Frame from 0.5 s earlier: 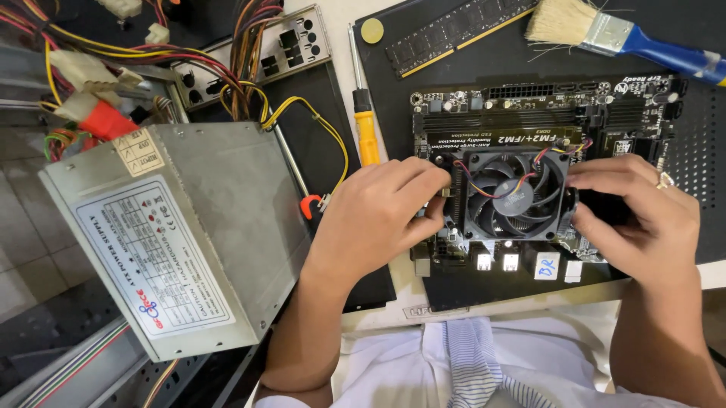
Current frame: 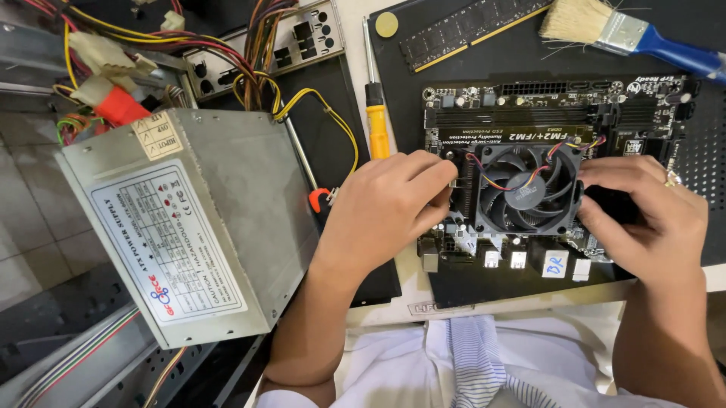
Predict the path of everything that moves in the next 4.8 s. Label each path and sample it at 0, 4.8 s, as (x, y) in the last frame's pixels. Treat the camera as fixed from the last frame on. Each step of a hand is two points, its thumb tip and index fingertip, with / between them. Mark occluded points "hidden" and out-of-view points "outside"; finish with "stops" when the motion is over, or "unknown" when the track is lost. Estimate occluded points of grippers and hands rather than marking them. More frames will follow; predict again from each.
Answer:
black CPU cooler fan with heatsink: (525, 190) (540, 187)
left hand: (435, 182)/(438, 183) (458, 178)/(457, 178)

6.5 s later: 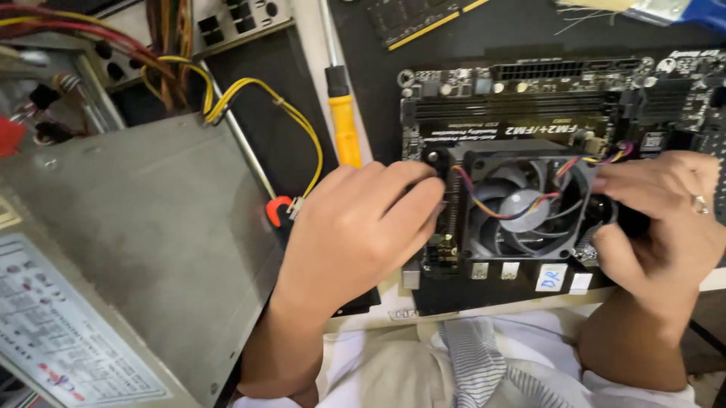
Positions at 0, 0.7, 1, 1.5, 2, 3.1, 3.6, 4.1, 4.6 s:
black CPU cooler fan with heatsink: (525, 209) (513, 187) (512, 180) (512, 169) (516, 167) (514, 172) (515, 180) stops
left hand: (424, 190)/(425, 196) (431, 197)/(434, 192) (428, 183)/(436, 177) (428, 187)/(427, 179) (422, 177)/(414, 177) (422, 184)/(419, 180) (429, 191)/(423, 191) (435, 191)/(427, 191) (425, 185)/(419, 180)
right hand: (597, 214)/(599, 188) (603, 191)/(586, 160) (574, 189)/(577, 155) (593, 177)/(579, 148) (581, 175)/(579, 152) (581, 180)/(576, 157) (591, 184)/(582, 161) (601, 184)/(583, 161) (584, 182)/(576, 165)

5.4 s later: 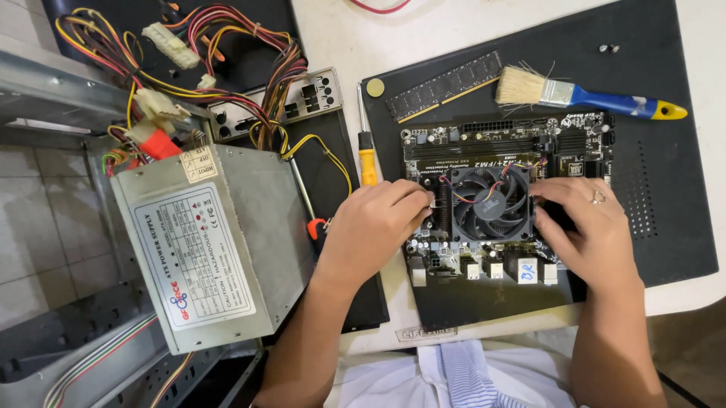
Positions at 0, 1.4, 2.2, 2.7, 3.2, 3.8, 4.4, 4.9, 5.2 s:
black CPU cooler fan with heatsink: (490, 204) (493, 206) (491, 206) (490, 206) (490, 205) (492, 183) (491, 207) (490, 199) (495, 205)
left hand: (423, 204)/(422, 204) (425, 206)/(430, 205) (426, 211)/(427, 202) (418, 210)/(422, 202) (467, 242)/(451, 162) (472, 230)/(435, 153) (466, 249)/(450, 174) (455, 239)/(439, 174) (452, 239)/(442, 178)
right hand: (540, 208)/(533, 195) (541, 216)/(534, 196) (540, 210)/(535, 199) (539, 211)/(534, 200) (515, 253)/(531, 164) (513, 227)/(526, 178) (512, 250)/(527, 173) (499, 238)/(525, 174) (504, 240)/(530, 176)

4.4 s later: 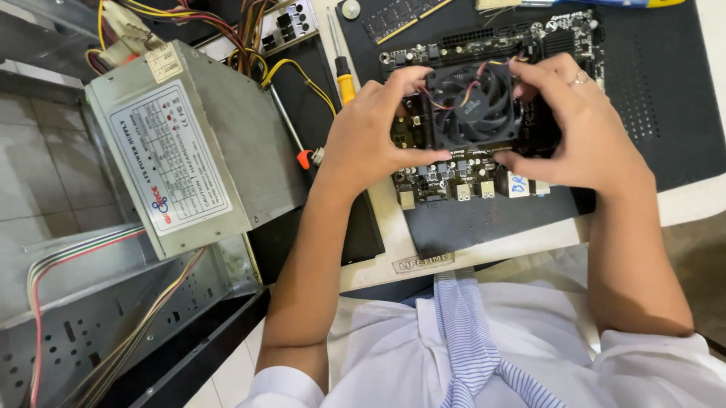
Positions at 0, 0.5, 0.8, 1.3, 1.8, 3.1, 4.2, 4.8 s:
left hand: (451, 157)/(427, 76) (443, 155)/(419, 84) (439, 156)/(421, 85) (437, 156)/(420, 84) (436, 160)/(424, 85) (430, 153)/(412, 95) (416, 146)/(406, 93) (413, 131)/(415, 121)
right hand: (501, 157)/(508, 67) (489, 151)/(509, 76) (494, 153)/(516, 78) (491, 154)/(512, 79) (491, 153)/(514, 80) (504, 156)/(512, 84) (545, 141)/(531, 92) (531, 112)/(529, 99)

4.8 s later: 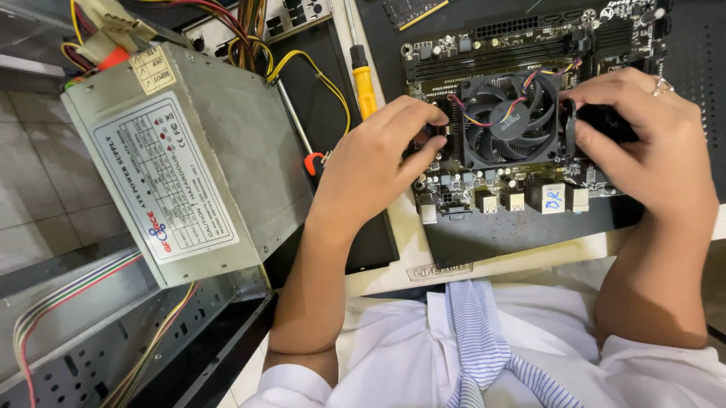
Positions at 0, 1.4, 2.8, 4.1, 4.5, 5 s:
left hand: (438, 140)/(441, 129) (437, 134)/(435, 132) (448, 130)/(442, 132) (446, 128)/(432, 137) stops
right hand: (573, 118)/(571, 103) (569, 120)/(568, 108) (577, 120)/(575, 119) (576, 125)/(574, 120) (578, 127)/(574, 128) (575, 128)/(571, 121)

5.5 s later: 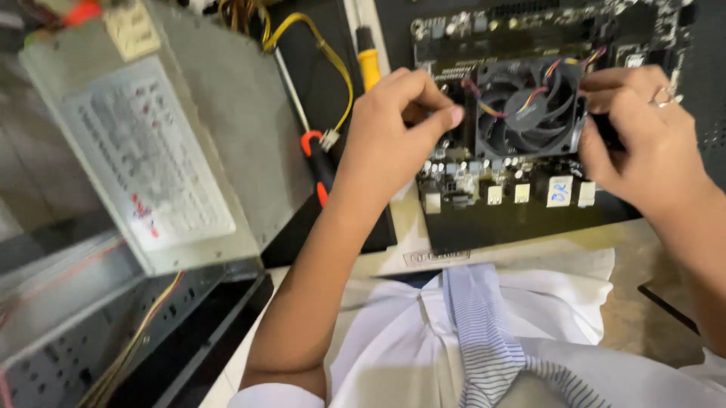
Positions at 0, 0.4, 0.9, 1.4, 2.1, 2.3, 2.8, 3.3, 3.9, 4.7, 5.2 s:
left hand: (457, 114)/(443, 122) (460, 112)/(451, 119) (458, 115)/(448, 118) (465, 110)/(459, 114) (462, 111)/(459, 106) (464, 113)/(459, 115) (458, 110)/(455, 117) (461, 108)/(456, 110) (465, 110)/(463, 111) (467, 107)/(463, 105) (469, 108)/(463, 112)
right hand: (589, 117)/(593, 109) (590, 110)/(581, 92) (584, 122)/(583, 99) (597, 116)/(603, 116) (599, 93)/(601, 88) (611, 97)/(594, 108) (591, 123)/(590, 134) (571, 152)/(585, 142) (571, 153)/(599, 124) (590, 102)/(599, 97) (586, 167)/(621, 143)

